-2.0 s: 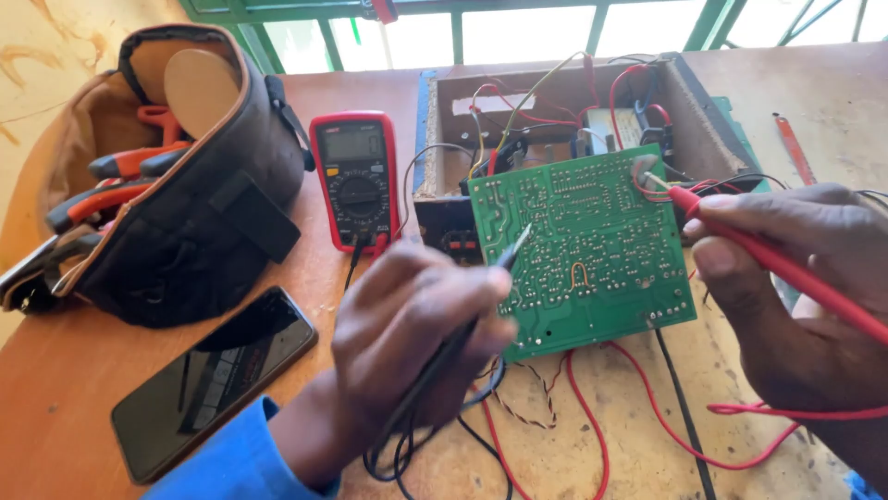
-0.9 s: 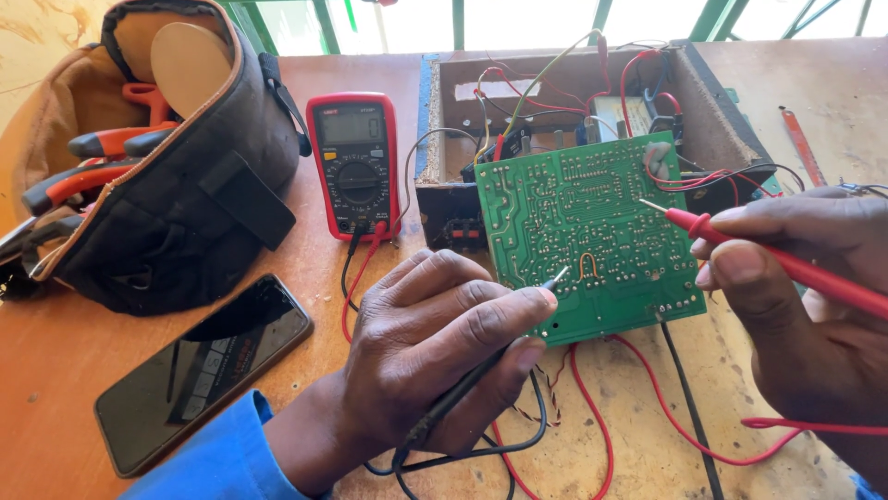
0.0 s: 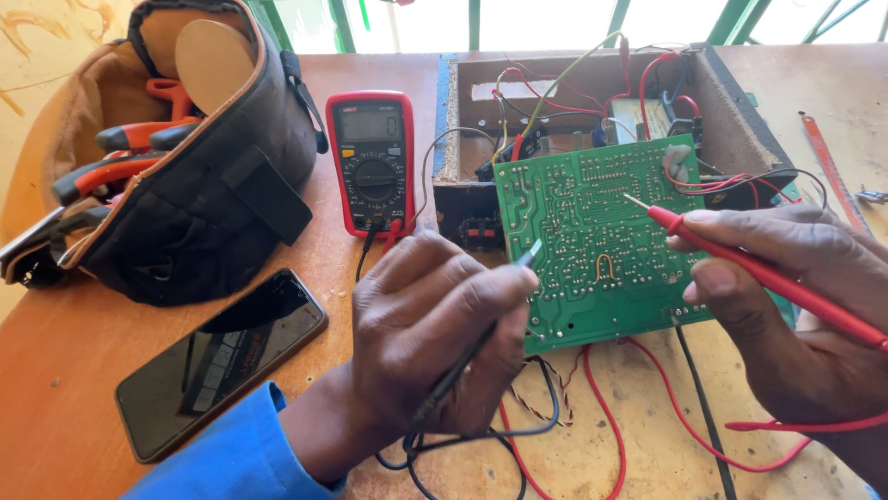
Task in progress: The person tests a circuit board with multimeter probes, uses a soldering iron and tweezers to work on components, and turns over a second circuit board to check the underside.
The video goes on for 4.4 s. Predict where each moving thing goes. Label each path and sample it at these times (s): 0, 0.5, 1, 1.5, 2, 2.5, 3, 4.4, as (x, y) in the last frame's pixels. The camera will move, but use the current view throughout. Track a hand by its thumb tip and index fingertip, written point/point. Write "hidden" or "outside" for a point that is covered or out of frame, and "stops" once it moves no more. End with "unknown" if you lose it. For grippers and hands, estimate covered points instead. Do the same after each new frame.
black multimeter probe: (472, 347) (455, 269) (429, 266) (456, 297) (462, 293) stops
red multimeter probe: (760, 271) (766, 259) (774, 249) (768, 251) (766, 253) (768, 253) (786, 241) (808, 268)
left hand: (520, 301)/(530, 289) (488, 252)/(493, 216) (472, 251)/(481, 221) (502, 286)/(508, 262) (505, 273)/(514, 255) (503, 269)/(512, 250) (507, 268)/(512, 250) (514, 268)/(516, 251)
right hand: (711, 268)/(693, 216) (718, 258)/(715, 215) (743, 256)/(707, 217) (740, 256)/(703, 210) (738, 258)/(698, 213) (738, 258)/(702, 215) (783, 245)/(730, 200) (762, 251)/(725, 240)

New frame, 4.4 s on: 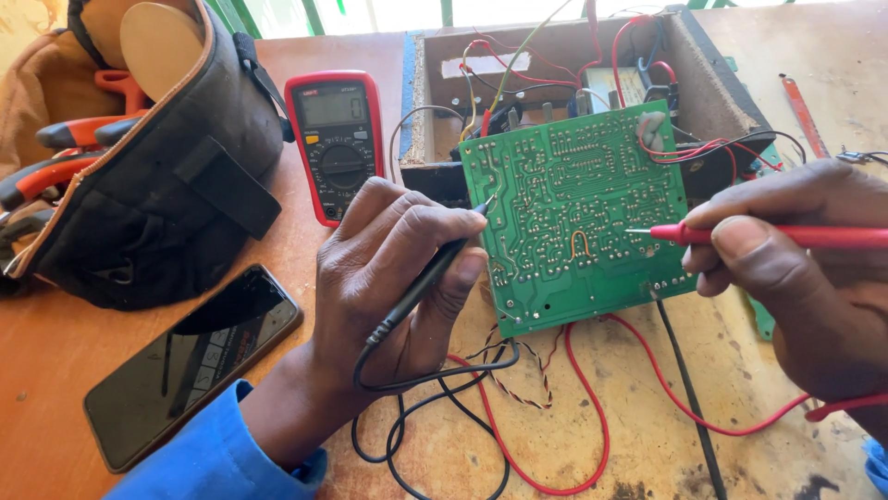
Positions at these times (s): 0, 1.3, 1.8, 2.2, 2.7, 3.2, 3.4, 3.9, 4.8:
red multimeter probe: (784, 236) (811, 224) (825, 208) (815, 188) (698, 295) (674, 307) (672, 308) (674, 309) (746, 217)
right hand: (737, 221)/(701, 212) (752, 229)/(719, 249) (729, 231)/(704, 246) (741, 176)/(709, 157) (642, 321)/(595, 291) (618, 327)/(570, 305) (625, 324)/(583, 295) (626, 326)/(580, 296) (687, 214)/(678, 187)

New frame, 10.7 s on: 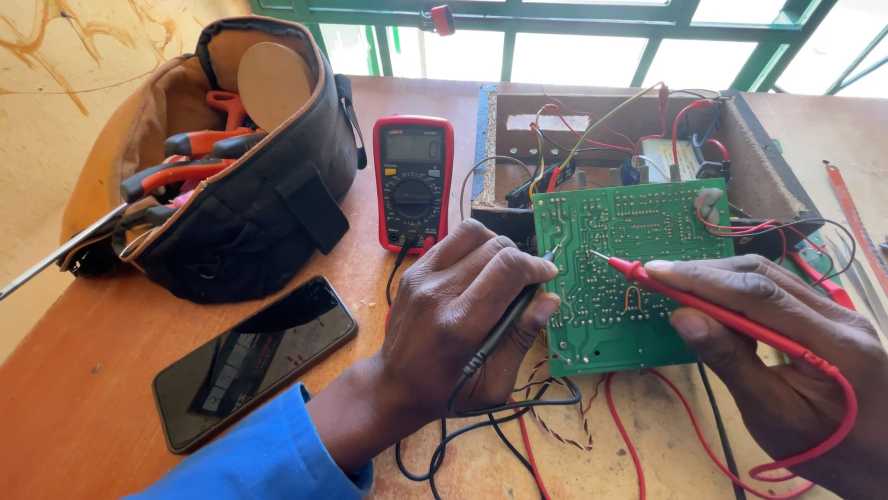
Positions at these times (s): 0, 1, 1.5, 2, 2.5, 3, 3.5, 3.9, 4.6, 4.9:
black multimeter probe: (509, 317) (510, 316) (511, 317) (512, 315) (689, 385) (877, 465) outside outside stops
red multimeter probe: (713, 308) (711, 308) (710, 308) (714, 312) (805, 366) (857, 384) (864, 392) stops
left hand: (552, 293)/(545, 282) (551, 294)/(545, 281) (551, 294)/(549, 281) (555, 294)/(552, 280) (724, 456)/(749, 417) outside outside outside outside outside
right hand: (679, 314)/(651, 264) (680, 315)/(649, 265) (678, 314)/(642, 265) (683, 317)/(654, 270) (738, 334)/(738, 317) outside/(866, 357) outside outside outside outside

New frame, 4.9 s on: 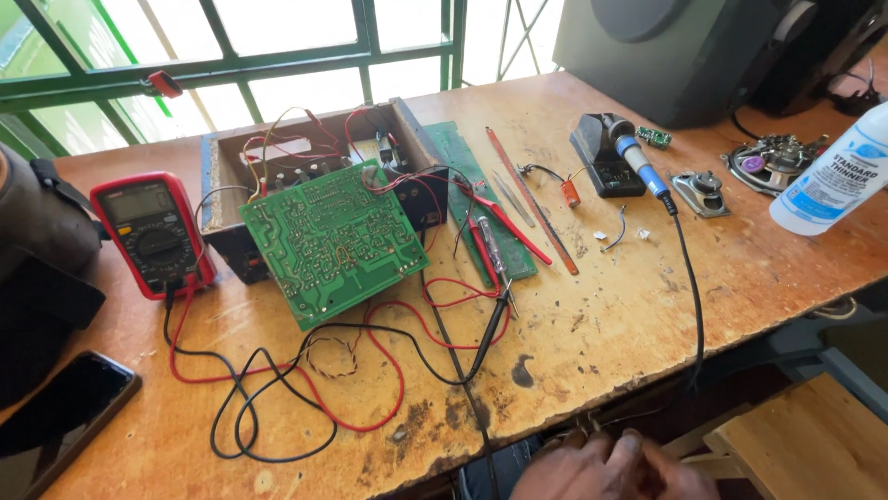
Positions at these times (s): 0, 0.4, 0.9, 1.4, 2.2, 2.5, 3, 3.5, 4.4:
blue-handled soldering iron: (641, 167) (641, 167) (641, 167) (653, 136) (685, 122) (690, 116) (714, 102) (707, 104) (654, 112)
black power plug with cord: (597, 437) (659, 311) (617, 268) (581, 231) stops
metal tweezers: (513, 201) (513, 201) hidden hidden (599, 124) (599, 197) (574, 109) (494, 74) hidden
left hand: (633, 483)/(632, 435) (682, 450)/(709, 327) (533, 215)/(563, 151) (518, 196)/(527, 204) (559, 147)/(584, 142) (654, 245)/(584, 246) (588, 142)/(571, 179) (503, 86)/(486, 101) (522, 209)/(522, 230)
right hand: (622, 478)/(626, 430) (682, 357)/(684, 347) (676, 162)/(632, 187) (672, 125)/(629, 140) (667, 110)/(678, 116) (675, 107)/(682, 115) (702, 89)/(705, 99) (694, 94)/(695, 113) (639, 101)/(642, 105)

